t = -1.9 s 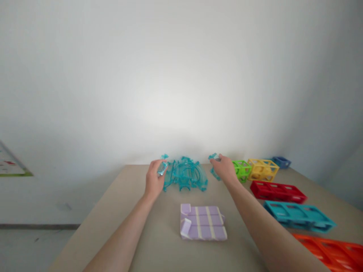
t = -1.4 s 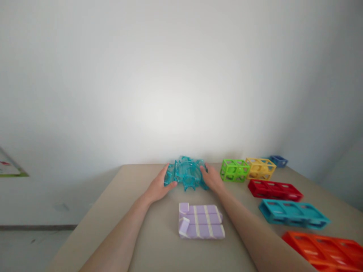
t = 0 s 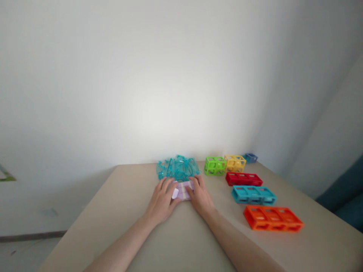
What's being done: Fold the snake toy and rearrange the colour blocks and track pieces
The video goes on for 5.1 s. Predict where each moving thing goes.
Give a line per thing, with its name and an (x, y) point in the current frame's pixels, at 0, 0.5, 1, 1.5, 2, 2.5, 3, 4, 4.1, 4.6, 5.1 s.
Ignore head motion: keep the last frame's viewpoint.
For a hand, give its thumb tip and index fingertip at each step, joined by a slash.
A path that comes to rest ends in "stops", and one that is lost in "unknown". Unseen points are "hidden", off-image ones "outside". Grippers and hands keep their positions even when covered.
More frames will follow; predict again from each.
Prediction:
orange block bar: (273, 219) (273, 217) (246, 193) (245, 191) (245, 191) (293, 234) (302, 240) (313, 265) (310, 260) (255, 210) (208, 208)
light blue block bar: (254, 195) (254, 195) (238, 180) (237, 178) (237, 178) (271, 219) (277, 225) (280, 244) (278, 241) (244, 235) (191, 230)
red block bar: (244, 179) (244, 179) (235, 172) (226, 172) (226, 172) (252, 206) (256, 203) (250, 217) (251, 219) (222, 227) (176, 230)
green bubble block: (215, 165) (215, 165) (215, 165) (215, 165) (227, 163) (234, 198) (244, 211) (257, 243) (256, 246) (202, 247) (150, 249)
yellow bubble block: (235, 163) (235, 163) (235, 163) (235, 163) (241, 168) (249, 175) (245, 181) (237, 205) (237, 206) (195, 211) (154, 215)
left hand: (179, 198)/(179, 183) (182, 200)/(180, 177) (180, 198)/(179, 176) (179, 195)/(178, 175) (176, 193)/(176, 175) (185, 206)/(188, 192) (242, 236)/(225, 189) (247, 257)/(238, 219) (244, 255)/(237, 219) unknown
right hand: (189, 187)/(187, 179) (247, 203)/(252, 186) (228, 183)/(231, 174) (215, 162)/(213, 153) (238, 164)/(235, 158) (247, 191)/(233, 182) (250, 193)/(244, 172) (259, 229)/(247, 196) (257, 225)/(244, 195) (230, 234)/(219, 209) (180, 240)/(178, 218)

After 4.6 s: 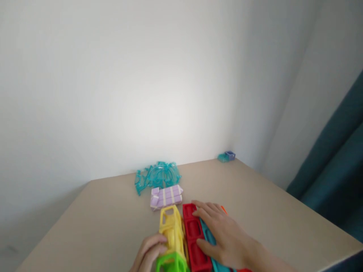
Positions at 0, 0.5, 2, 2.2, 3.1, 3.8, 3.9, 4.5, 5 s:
orange block bar: (224, 212) (177, 217) (159, 217) (159, 217) (163, 258) (138, 229) (135, 228) (126, 206) (125, 203)
light blue block bar: (211, 242) (153, 248) (128, 247) (128, 247) (134, 243) (122, 248) (120, 248) (117, 220) (118, 218)
red block bar: (195, 236) (144, 249) (121, 267) (121, 267) (121, 267) (98, 267) (94, 270) (93, 243) (97, 237)
green bubble block: (165, 267) outside outside outside outside outside outside outside (136, 254)
yellow bubble block: (164, 222) (117, 236) (100, 237) (99, 236) (95, 250) outside outside outside outside
right hand: (202, 242)/(193, 215) (146, 261)/(148, 234) (108, 246)/(108, 225) (113, 238)/(108, 224) (153, 263)/(145, 229) (134, 256)/(133, 233) (132, 255)/(131, 231) outside/(91, 258) outside

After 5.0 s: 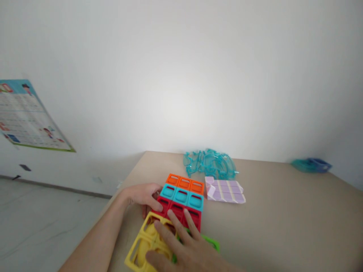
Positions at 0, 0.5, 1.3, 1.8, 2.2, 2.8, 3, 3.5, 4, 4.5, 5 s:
orange block bar: (185, 184) (184, 181) (184, 181) (184, 181) (184, 181) (184, 181) (193, 182) (193, 182) (197, 183) (201, 185) (204, 187)
light blue block bar: (181, 196) (181, 194) (181, 194) (181, 194) (181, 194) (181, 194) (188, 191) (188, 191) (191, 193) (194, 194) (196, 195)
red block bar: (178, 213) (174, 210) (174, 210) (174, 210) (174, 210) (174, 210) (179, 208) (179, 209) (181, 210) (184, 211) (177, 196)
green bubble block: (207, 243) (218, 237) (210, 266) (210, 266) (210, 266) (210, 266) (208, 265) (208, 267) (204, 271) outside (170, 247)
yellow bubble block: (150, 242) (159, 247) (164, 246) (164, 246) (164, 246) (164, 246) (164, 242) (165, 244) (164, 240) (163, 236) (156, 202)
orange, blue and red block strip: hidden hidden hidden hidden hidden hidden (163, 187) (153, 178) (111, 224) (102, 241) (113, 251)
left hand: (162, 212)/(172, 204) (165, 209)/(162, 208) (168, 204)/(173, 184) (168, 204)/(171, 186) (167, 204)/(170, 186) (167, 204)/(170, 187) (163, 196)/(163, 183) (154, 179)/(153, 166) (116, 221)/(113, 206) (104, 236)/(93, 231) (115, 247)/(107, 247)
right hand: (164, 265)/(154, 252) (168, 263)/(164, 246) (172, 263)/(172, 193) (172, 258)/(175, 194) (170, 259)/(174, 194) (171, 260)/(175, 195) (170, 251)/(177, 193) (170, 249)/(178, 192) unknown

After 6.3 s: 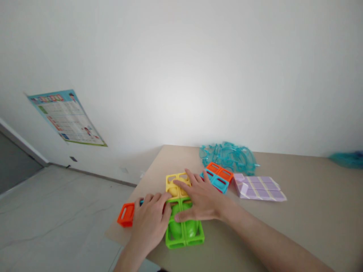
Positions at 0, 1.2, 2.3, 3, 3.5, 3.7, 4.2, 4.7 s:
orange block bar: (220, 172) (220, 172) (220, 172) (220, 172) (220, 172) (220, 172) (220, 172) (241, 183)
light blue block bar: (216, 181) (216, 181) (216, 181) (216, 181) (216, 181) (216, 181) (216, 181) (237, 194)
red block bar: hidden (224, 191) (224, 191) (224, 191) (224, 191) (224, 191) (224, 191) (238, 198)
green bubble block: (184, 226) (189, 230) (193, 229) (193, 229) (193, 229) (193, 229) (193, 229) (189, 231)
yellow bubble block: (178, 185) (182, 185) (190, 182) (190, 182) (190, 182) (190, 182) (190, 182) (194, 187)
orange, blue and red block strip: (136, 209) (136, 201) (125, 198) (125, 198) (126, 200) (126, 199) (134, 182) (160, 167)
green and yellow block pair: hidden (173, 203) (167, 201) (167, 195) (166, 199) (165, 191) (166, 174) (189, 168)
left hand: (167, 203)/(171, 201) (165, 201)/(171, 204) (154, 195)/(166, 192) (159, 201)/(164, 188) (151, 205)/(161, 189) (152, 199)/(162, 184) (157, 179)/(164, 169) (183, 169)/(186, 159)
right hand: (177, 221)/(175, 180) (179, 230)/(180, 182) (184, 225)/(190, 182) (184, 222)/(188, 181) (184, 222)/(189, 181) (185, 221)/(189, 181) (182, 222)/(187, 182) (183, 221)/(191, 186)

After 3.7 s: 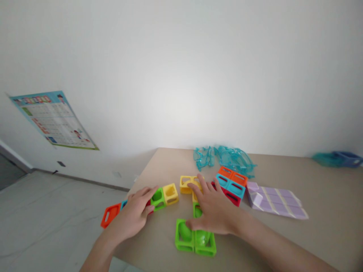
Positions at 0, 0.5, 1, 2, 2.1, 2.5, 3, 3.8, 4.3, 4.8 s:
orange block bar: (233, 176) (233, 176) (240, 186) (237, 184) (234, 184) (228, 186) (226, 185) (191, 189) (186, 187) (187, 191)
light blue block bar: (231, 186) (231, 186) (237, 197) (245, 198) (246, 197) (241, 199) (244, 195) (207, 189) (199, 185) (198, 191)
red block bar: (230, 197) (230, 197) (242, 205) (262, 210) (264, 210) (259, 211) (263, 210) (222, 196) (212, 186) (210, 198)
green bubble block: (197, 235) (197, 235) (193, 238) (184, 220) (184, 219) (183, 231) (182, 236) (185, 254) (196, 254) (198, 252)
yellow bubble block: (191, 186) (191, 186) (194, 192) (205, 205) (204, 206) (211, 192) (209, 207) (186, 218) (188, 216) (193, 214)
orange, blue and red block strip: (124, 208) (131, 188) (157, 171) (167, 172) (167, 172) (167, 172) (166, 172) (176, 173) stops
green and yellow block pair: (164, 196) (163, 179) (186, 172) (188, 172) (188, 172) (188, 172) (190, 171) (202, 173) stops
left hand: (151, 205)/(161, 189) (155, 184)/(162, 173) (181, 173)/(184, 163) (168, 164)/(168, 166) (168, 164)/(168, 166) (168, 165)/(168, 167) (162, 163)/(161, 166) (180, 170)/(184, 169) (182, 173)/(187, 175) (182, 177)/(188, 179)
right hand: (186, 227)/(188, 185) (184, 229)/(187, 186) (185, 228)/(191, 190) (196, 233)/(201, 202) (197, 234)/(200, 203) (196, 246)/(199, 216) (204, 215)/(211, 185) (182, 238)/(179, 197) (185, 224)/(177, 198) (204, 182)/(193, 177)

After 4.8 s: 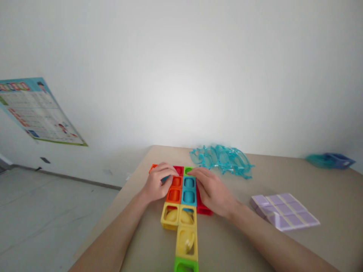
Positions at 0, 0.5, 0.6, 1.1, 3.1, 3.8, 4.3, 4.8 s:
green bubble block: (186, 265) (186, 265) (186, 265) (186, 265) (142, 241) (149, 197) (150, 198) (155, 189)
left hand: (173, 177)/(180, 179) (189, 202)/(197, 207) (186, 196)/(194, 202) (170, 194)/(175, 206) (152, 244)/(138, 227) (154, 187)/(146, 190) (139, 196)/(143, 188) (147, 186)/(150, 180)
right hand: (197, 182)/(185, 177) (200, 185)/(183, 174) (200, 185)/(184, 174) (192, 193)/(177, 186) (190, 195)/(176, 186) stops

